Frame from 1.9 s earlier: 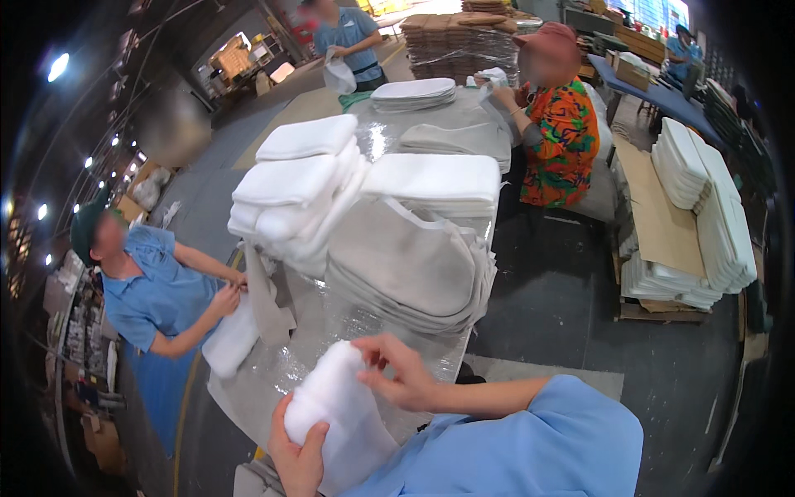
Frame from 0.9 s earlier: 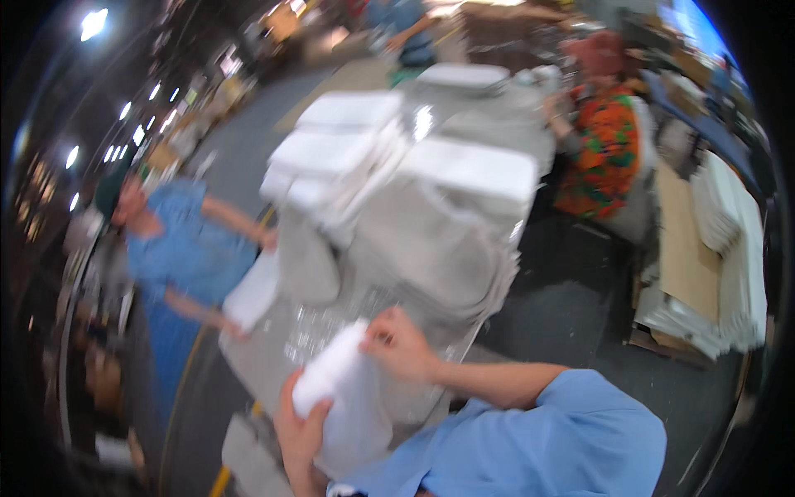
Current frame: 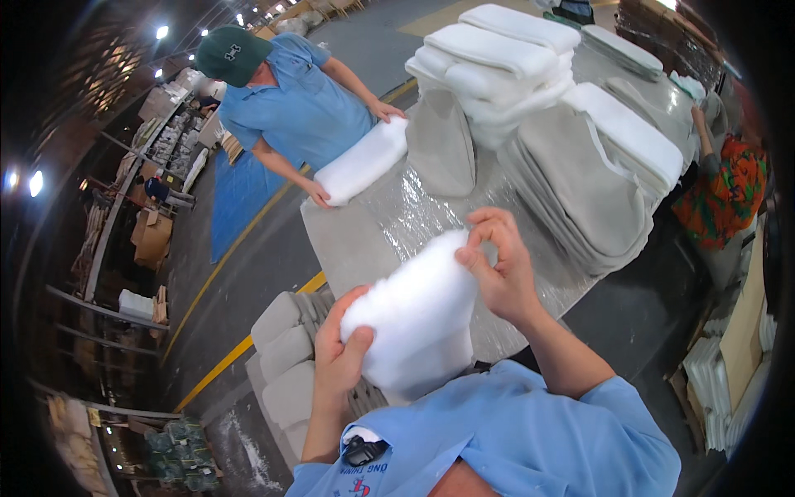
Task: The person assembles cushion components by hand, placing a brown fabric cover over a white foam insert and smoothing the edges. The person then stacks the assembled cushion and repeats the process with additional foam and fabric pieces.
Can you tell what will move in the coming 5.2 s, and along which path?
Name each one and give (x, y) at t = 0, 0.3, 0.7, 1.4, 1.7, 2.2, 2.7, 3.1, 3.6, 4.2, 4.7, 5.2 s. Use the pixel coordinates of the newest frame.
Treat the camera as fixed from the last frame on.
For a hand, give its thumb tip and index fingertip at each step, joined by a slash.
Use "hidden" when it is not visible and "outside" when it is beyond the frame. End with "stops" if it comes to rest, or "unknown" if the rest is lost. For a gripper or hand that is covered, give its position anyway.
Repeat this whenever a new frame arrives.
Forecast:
white foam cushion insert: (416, 317) (396, 329) (383, 339) (391, 326) (386, 326) (398, 334) (400, 335) (402, 343) (397, 333) (431, 294) (436, 323) (433, 326)
left hand: (369, 326)/(363, 287) (345, 324)/(361, 317) (318, 318)/(329, 332) (364, 308)/(355, 298) (352, 298)/(353, 299) (355, 305)/(358, 305) (351, 303)/(357, 301) (341, 314)/(343, 293) (336, 276)/(350, 260) (412, 263)/(402, 248) (452, 348)/(443, 321) (470, 347)/(460, 319)
right hand: (463, 246)/(475, 246) (440, 278)/(454, 274) (436, 285)/(448, 278) (421, 267)/(421, 260) (407, 277)/(397, 265) (402, 274)/(411, 285) (397, 301)/(389, 272) (416, 334)/(411, 300) (423, 316)/(421, 288) (499, 263)/(494, 260) (513, 319)/(530, 294) (494, 294)/(512, 269)

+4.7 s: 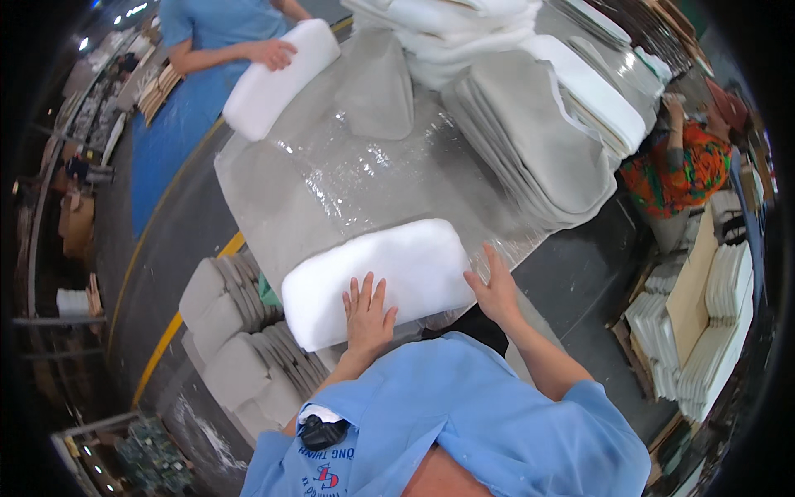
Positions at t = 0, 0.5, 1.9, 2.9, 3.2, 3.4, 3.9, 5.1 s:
white foam cushion insert: (375, 281) (372, 284) (380, 284) (360, 282) (375, 281) (383, 281) (382, 275) (391, 279)
left hand: (396, 308)/(383, 278) (416, 306)/(402, 275) (293, 318)/(302, 318) (308, 368)/(312, 355) (393, 358)/(409, 350) (436, 368)/(442, 364) (422, 342)/(411, 314) (320, 319)/(317, 298)
right hand: (463, 275)/(481, 247) (440, 246)/(458, 217) (461, 231)/(461, 240) (432, 188)/(417, 202) (451, 203)/(443, 211) (464, 246)/(456, 255) (439, 303)/(437, 302) (424, 303)/(423, 303)

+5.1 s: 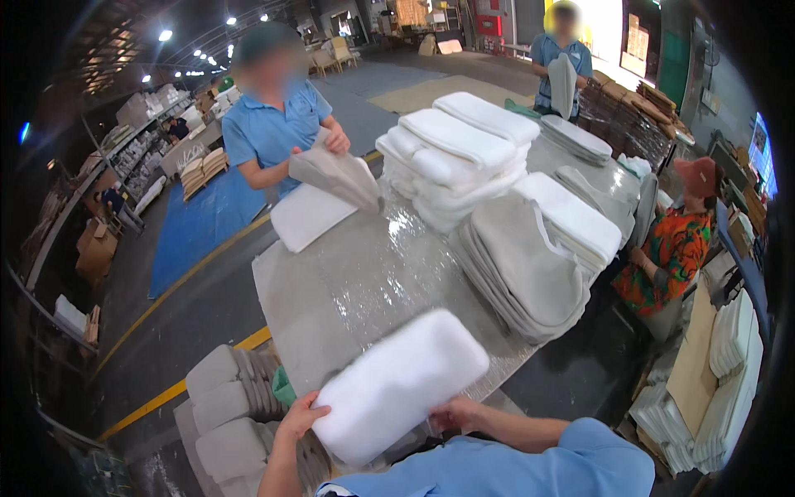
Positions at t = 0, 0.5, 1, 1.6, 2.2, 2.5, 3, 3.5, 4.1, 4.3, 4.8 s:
left hand: (335, 409)/(333, 392) (371, 371)/(363, 364) (383, 376)/(375, 370) (351, 385)/(334, 377) (352, 388)/(330, 385) (353, 384)/(331, 381) (356, 381)/(332, 377) (352, 382)/(328, 380) (362, 408)/(336, 395) (362, 407)/(338, 394) (373, 397)/(357, 381)
right hand: (426, 408)/(425, 409) (416, 380)/(416, 368) (395, 385)/(387, 363) (433, 343)/(439, 317) (446, 343)/(456, 332) (449, 341)/(456, 333) (450, 341)/(455, 334) (448, 339)/(451, 330) (438, 373)/(450, 341) (441, 372)/(451, 341) (395, 383)/(395, 351)

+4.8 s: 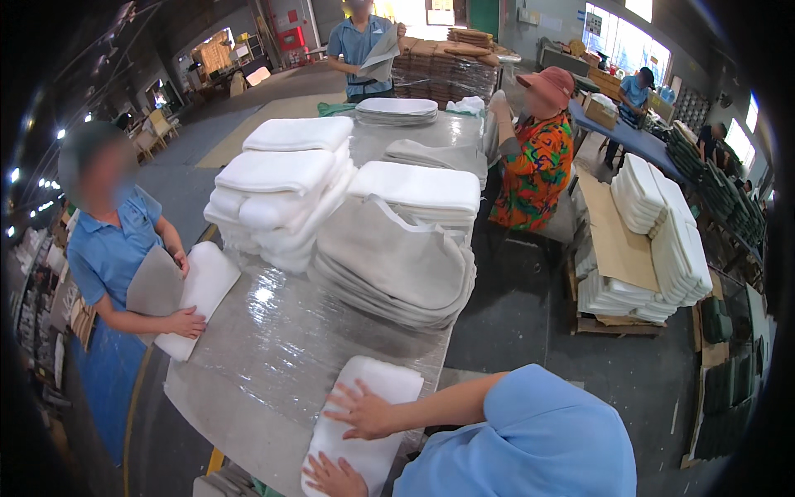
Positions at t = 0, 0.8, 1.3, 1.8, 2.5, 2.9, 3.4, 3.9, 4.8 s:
white foam cushion insert: (360, 430) (364, 429) (367, 435) (365, 434) (352, 453) (362, 454) (357, 460) (353, 472) (355, 466)
left hand: (340, 458)/(317, 453) (334, 458)/(315, 449) (312, 472)/(318, 476) (297, 475)/(312, 478) (290, 489)/(284, 485) (380, 473)/(356, 451) (377, 470)/(346, 447) outside/(307, 496) (343, 482)/(329, 474)
right hand: (347, 437)/(327, 410) (355, 435)/(341, 418) (360, 376)/(362, 370) (361, 355)/(373, 360) (406, 388)/(403, 391) (412, 366)/(403, 382) (369, 430)/(373, 425) (319, 481)/(342, 474) (345, 464)/(364, 454)

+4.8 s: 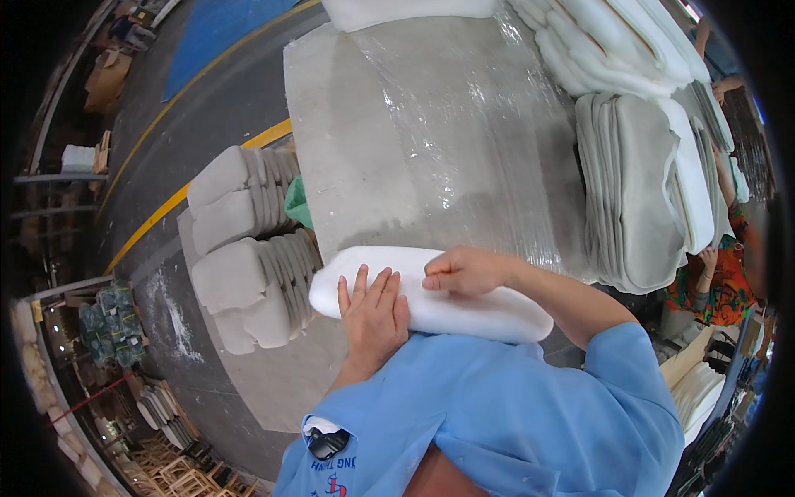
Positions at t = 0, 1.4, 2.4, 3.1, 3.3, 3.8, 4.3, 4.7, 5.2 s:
white foam cushion insert: (429, 294) (432, 297) (447, 294) (456, 288) (449, 286) (438, 271) (476, 259) (499, 262) (408, 264)
left hand: (402, 298)/(396, 276) (396, 305)/(386, 269) (415, 292)/(405, 248) (449, 299)/(454, 269) (390, 316)/(404, 279) (412, 286)/(411, 262) (393, 264)/(405, 245) (392, 242)/(407, 221) (361, 243)/(384, 214)
right hand: (424, 284)/(446, 289) (411, 296)/(426, 293) (421, 293)/(430, 289) (493, 225)/(485, 236) (545, 244)/(537, 245) (512, 294)/(518, 260) (523, 325)/(542, 283) (530, 337)/(543, 318) (456, 314)/(456, 313)

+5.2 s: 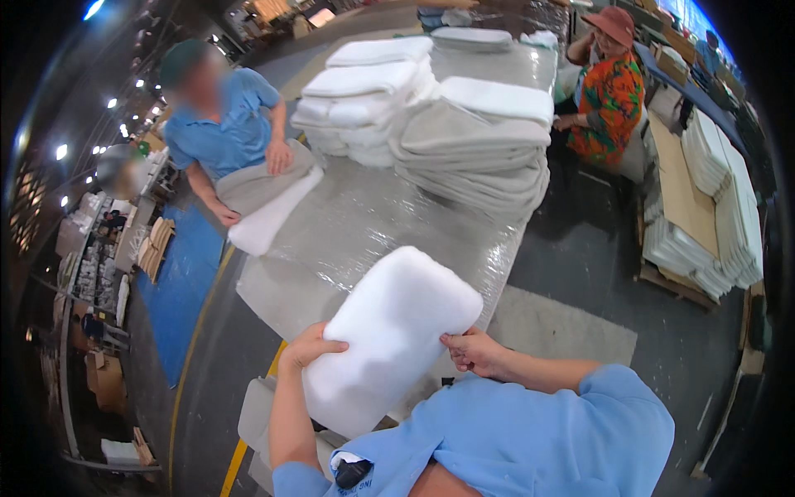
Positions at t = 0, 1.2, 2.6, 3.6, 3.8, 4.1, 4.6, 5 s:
white foam cushion insert: (385, 338) (421, 345) (331, 323) (302, 325) (305, 325) (305, 323) (313, 332) (313, 336)
left hand: (348, 349)/(353, 328) (469, 314)/(447, 275) (261, 274)/(280, 270) (256, 337)/(239, 322) (267, 338)/(240, 320) (268, 339)/(239, 319) (244, 324)/(243, 319) (249, 326)/(237, 308)
right hand: (440, 337)/(444, 338) (457, 291)/(462, 300) (350, 326)/(370, 352) (271, 332)/(290, 335) (291, 322)/(308, 328) (298, 312)/(315, 318) (276, 323)/(294, 327) (312, 312)/(325, 318)

